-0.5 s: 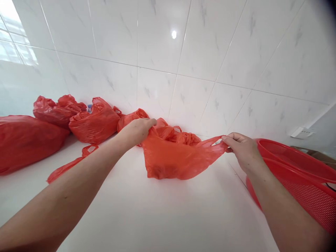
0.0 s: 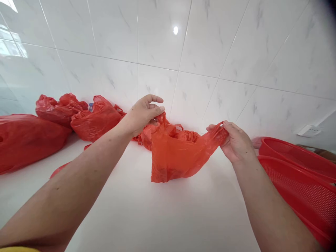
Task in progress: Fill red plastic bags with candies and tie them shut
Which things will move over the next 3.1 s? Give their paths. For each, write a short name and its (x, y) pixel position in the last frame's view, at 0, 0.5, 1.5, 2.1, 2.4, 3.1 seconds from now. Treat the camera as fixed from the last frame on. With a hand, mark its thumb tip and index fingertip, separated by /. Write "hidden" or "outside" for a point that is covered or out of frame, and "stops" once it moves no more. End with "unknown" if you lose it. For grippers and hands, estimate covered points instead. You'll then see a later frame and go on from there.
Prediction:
red plastic bag with candies: (177, 155) (174, 164) (169, 172) (169, 173) (171, 173) (176, 171)
right hand: (224, 121)/(223, 129) (196, 160)/(195, 139) (173, 146)/(172, 147) (169, 156)/(169, 149) (174, 155)/(170, 151) (183, 157)/(181, 160)

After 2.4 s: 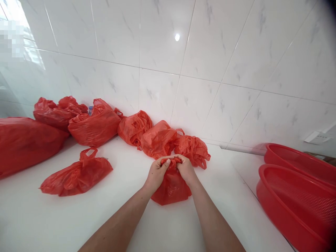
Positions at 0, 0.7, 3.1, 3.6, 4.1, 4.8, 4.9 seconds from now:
thin red plastic bag: hidden hidden (191, 148) (192, 147) (187, 149) (171, 159) (171, 160)
left hand: (170, 160)/(175, 157) (169, 166)/(169, 178) unknown
right hand: (175, 163)/(170, 159) (184, 165)/(183, 168) (183, 168)/(182, 171) (190, 162)/(192, 155) (185, 167)/(185, 156) (189, 160)/(193, 150) (189, 159)/(192, 151)

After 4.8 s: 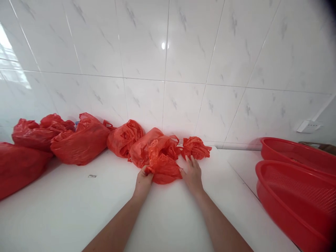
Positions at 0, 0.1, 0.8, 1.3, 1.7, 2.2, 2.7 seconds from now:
thin red plastic bag: (164, 168) (163, 169) (173, 166) (181, 171) (172, 170) (172, 178) (169, 172)
left hand: (156, 171)/(156, 168) (154, 170)/(154, 168) (160, 185)/(166, 185) (163, 189)/(169, 195) (141, 176)/(149, 174) (148, 171)/(151, 170) (147, 170)/(148, 169)
right hand: (183, 167)/(186, 156) (182, 166)/(185, 156) (168, 178)/(165, 172) (192, 164)/(190, 164) (200, 174)/(201, 175) (185, 191)/(188, 192) (195, 180)/(193, 179)

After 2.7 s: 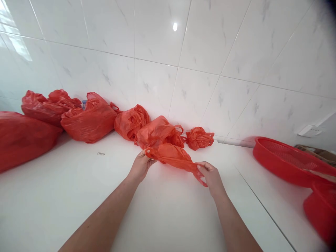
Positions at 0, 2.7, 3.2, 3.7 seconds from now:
thin red plastic bag: (174, 157) (174, 190) (175, 178) (175, 179)
left hand: (155, 153)/(156, 152) (150, 194)/(160, 186) (161, 180)/(164, 178) (168, 184)/(175, 179)
right hand: (198, 166)/(195, 166) (196, 179)/(187, 177) (179, 177)/(181, 174) (178, 177)/(173, 169)

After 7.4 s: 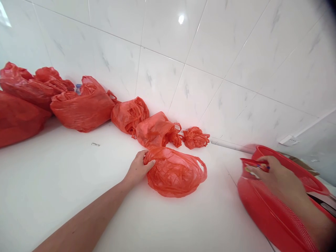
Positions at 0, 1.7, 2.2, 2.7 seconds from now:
red and white snack packets: (254, 167) (170, 170) stops

